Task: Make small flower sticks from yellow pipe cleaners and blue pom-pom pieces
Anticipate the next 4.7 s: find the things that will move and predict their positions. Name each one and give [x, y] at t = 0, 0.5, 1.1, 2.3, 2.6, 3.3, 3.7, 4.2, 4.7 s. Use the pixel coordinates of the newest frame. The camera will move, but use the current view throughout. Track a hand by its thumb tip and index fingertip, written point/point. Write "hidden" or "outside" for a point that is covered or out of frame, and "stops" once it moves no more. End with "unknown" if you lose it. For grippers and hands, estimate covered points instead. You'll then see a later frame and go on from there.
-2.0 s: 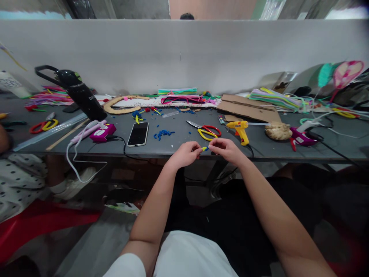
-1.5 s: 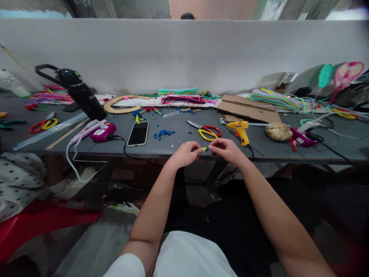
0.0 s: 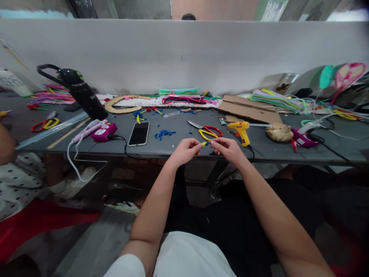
left hand: [205, 145]/[202, 150] [206, 144]/[203, 148] [207, 145]/[203, 148] [208, 144]/[205, 143] [205, 140]/[204, 140] [204, 141]/[202, 148] stops
right hand: [212, 143]/[209, 144] [210, 145]/[210, 144] [211, 145]/[210, 144] [212, 142]/[211, 142] [215, 142]/[211, 139] [213, 146]/[209, 136] [211, 148]/[206, 139] stops

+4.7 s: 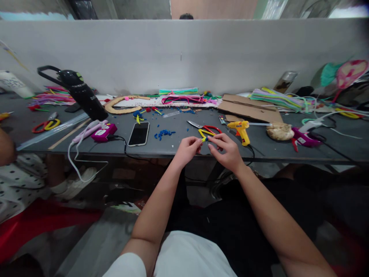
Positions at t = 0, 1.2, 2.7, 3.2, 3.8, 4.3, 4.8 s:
right hand: [211, 147]/[206, 138] [211, 146]/[207, 144] [214, 138]/[213, 146] [212, 140]/[213, 147] [221, 133]/[219, 139] [219, 134]/[219, 145] [211, 145]/[208, 136]

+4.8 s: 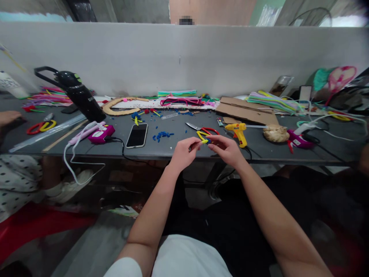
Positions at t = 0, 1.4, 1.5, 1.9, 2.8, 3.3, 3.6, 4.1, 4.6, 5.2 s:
yellow pipe cleaner stick with blue tip: [205, 142] [194, 137] stops
yellow hot glue gun: [237, 131] [237, 131] [237, 130] [221, 136] [214, 141] stops
left hand: [203, 144]/[204, 146] [194, 140]/[194, 142] stops
right hand: [209, 147]/[206, 138] [240, 139]/[247, 137] [234, 137]/[242, 135] [218, 140]/[216, 141] [211, 146]/[215, 155] [211, 146]/[216, 156] [211, 146]/[216, 156] [211, 146]/[217, 157] [211, 146]/[217, 156] [211, 147]/[213, 151]

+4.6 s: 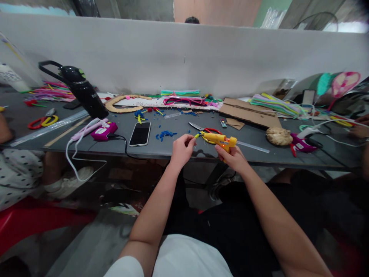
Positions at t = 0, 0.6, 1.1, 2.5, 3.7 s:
yellow pipe cleaner stick with blue tip: [197, 136] [197, 137] [194, 136] [158, 145] [194, 132]
yellow hot glue gun: [222, 142] [221, 141] [226, 140] [248, 136] [248, 136]
left hand: [196, 139]/[196, 141] [196, 140]/[197, 141] [193, 138]/[193, 140] [158, 149]/[159, 149] [193, 133]/[193, 137]
right hand: [216, 147]/[221, 157] [216, 147]/[217, 151] [221, 145]/[222, 148] [176, 133]/[176, 132] [202, 146]/[201, 147]

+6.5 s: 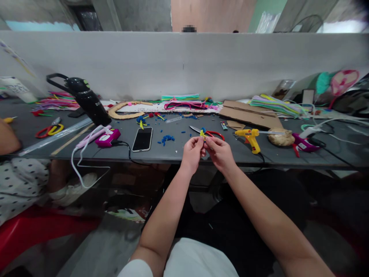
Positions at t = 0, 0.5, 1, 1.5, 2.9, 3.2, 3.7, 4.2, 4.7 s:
yellow pipe cleaner stick with blue tip: [202, 134] [203, 135] [198, 135] [203, 137] [200, 139] [203, 142] stops
small blue pom-pom piece: hidden hidden hidden [206, 134] hidden [208, 142] stops
left hand: [205, 137]/[205, 141] [207, 138]/[208, 143] [202, 136]/[202, 143] [203, 139]/[204, 144] [198, 143]/[199, 145] [202, 144]/[202, 146] [203, 146]/[204, 147] stops
right hand: [207, 139]/[206, 139] [207, 139]/[205, 141] [205, 141]/[204, 142] [205, 140]/[204, 143] [212, 142]/[213, 142] stops

